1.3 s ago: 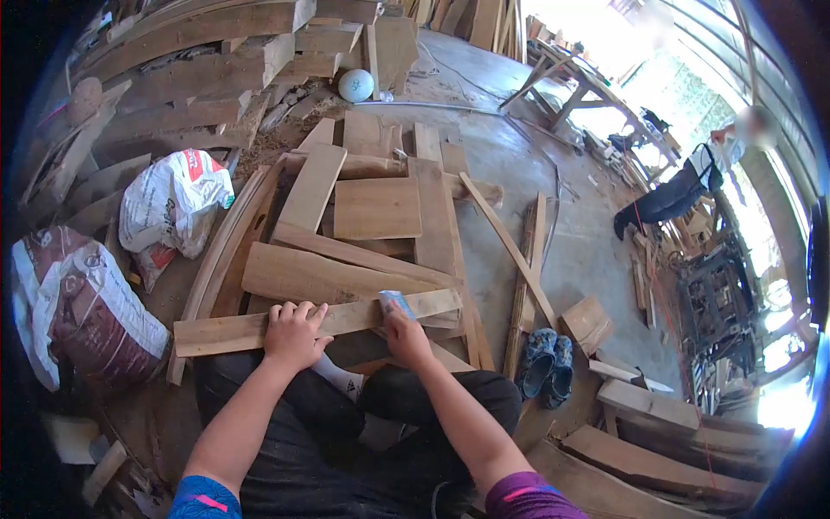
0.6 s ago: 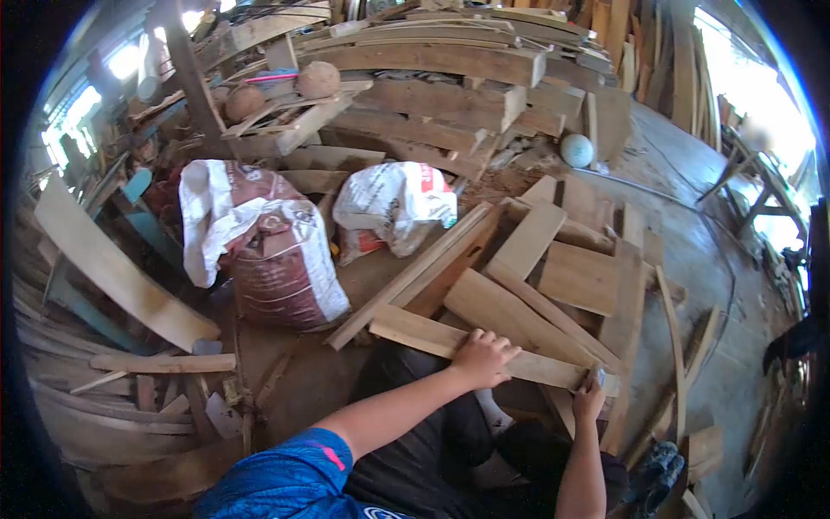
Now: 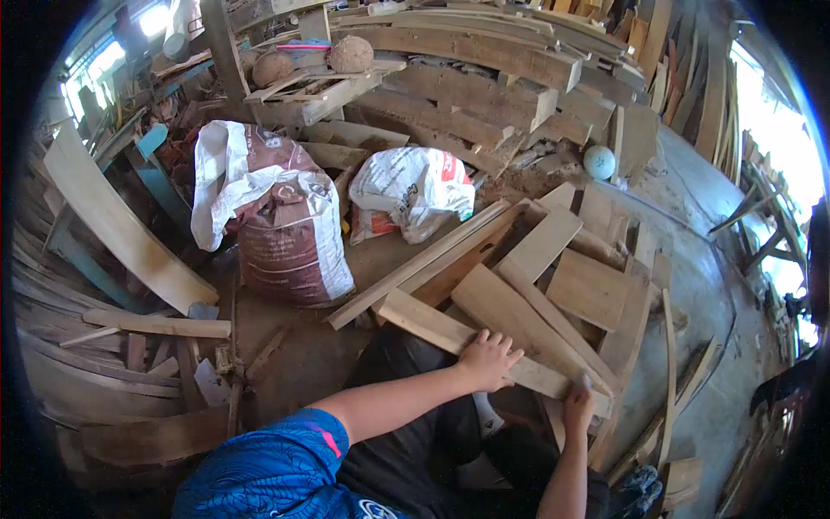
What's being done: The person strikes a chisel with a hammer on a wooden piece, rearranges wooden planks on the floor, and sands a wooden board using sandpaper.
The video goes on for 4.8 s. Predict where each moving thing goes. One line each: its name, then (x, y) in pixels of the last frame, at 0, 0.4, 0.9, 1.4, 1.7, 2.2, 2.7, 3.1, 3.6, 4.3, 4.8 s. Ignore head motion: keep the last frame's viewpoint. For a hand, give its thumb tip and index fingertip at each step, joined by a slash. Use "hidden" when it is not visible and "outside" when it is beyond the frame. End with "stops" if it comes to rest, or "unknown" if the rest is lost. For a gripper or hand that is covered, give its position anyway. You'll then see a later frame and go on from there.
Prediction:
blue folded sandpaper: (584, 381) (581, 386) (588, 389) (594, 388) (599, 387) (603, 395) (581, 383) (584, 390) (575, 384) (588, 392) (568, 379)
right hand: (574, 389)/(577, 383) (571, 395)/(578, 383) (579, 391)/(581, 387) (585, 392)/(585, 391) (590, 391)/(593, 393) (592, 394)/(595, 399) (574, 392)/(584, 382) (578, 393)/(585, 387) (571, 396)/(577, 384) (581, 391)/(588, 383) (550, 388)/(560, 372)

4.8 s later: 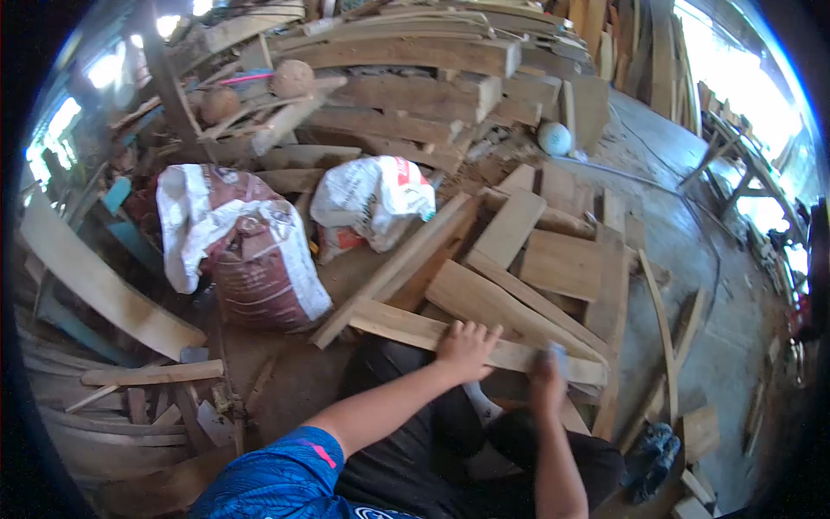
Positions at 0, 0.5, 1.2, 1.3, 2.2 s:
blue folded sandpaper: (555, 356) (528, 356) (571, 359) (565, 363) (581, 368)
left hand: (488, 367)/(497, 325) (505, 380)/(518, 333) (516, 365)/(516, 320) (516, 363)/(516, 320) (516, 358)/(515, 325)
right hand: (539, 368)/(546, 350) (509, 377)/(515, 362) (566, 369)/(567, 361) (550, 373)/(550, 364) (578, 372)/(577, 370)

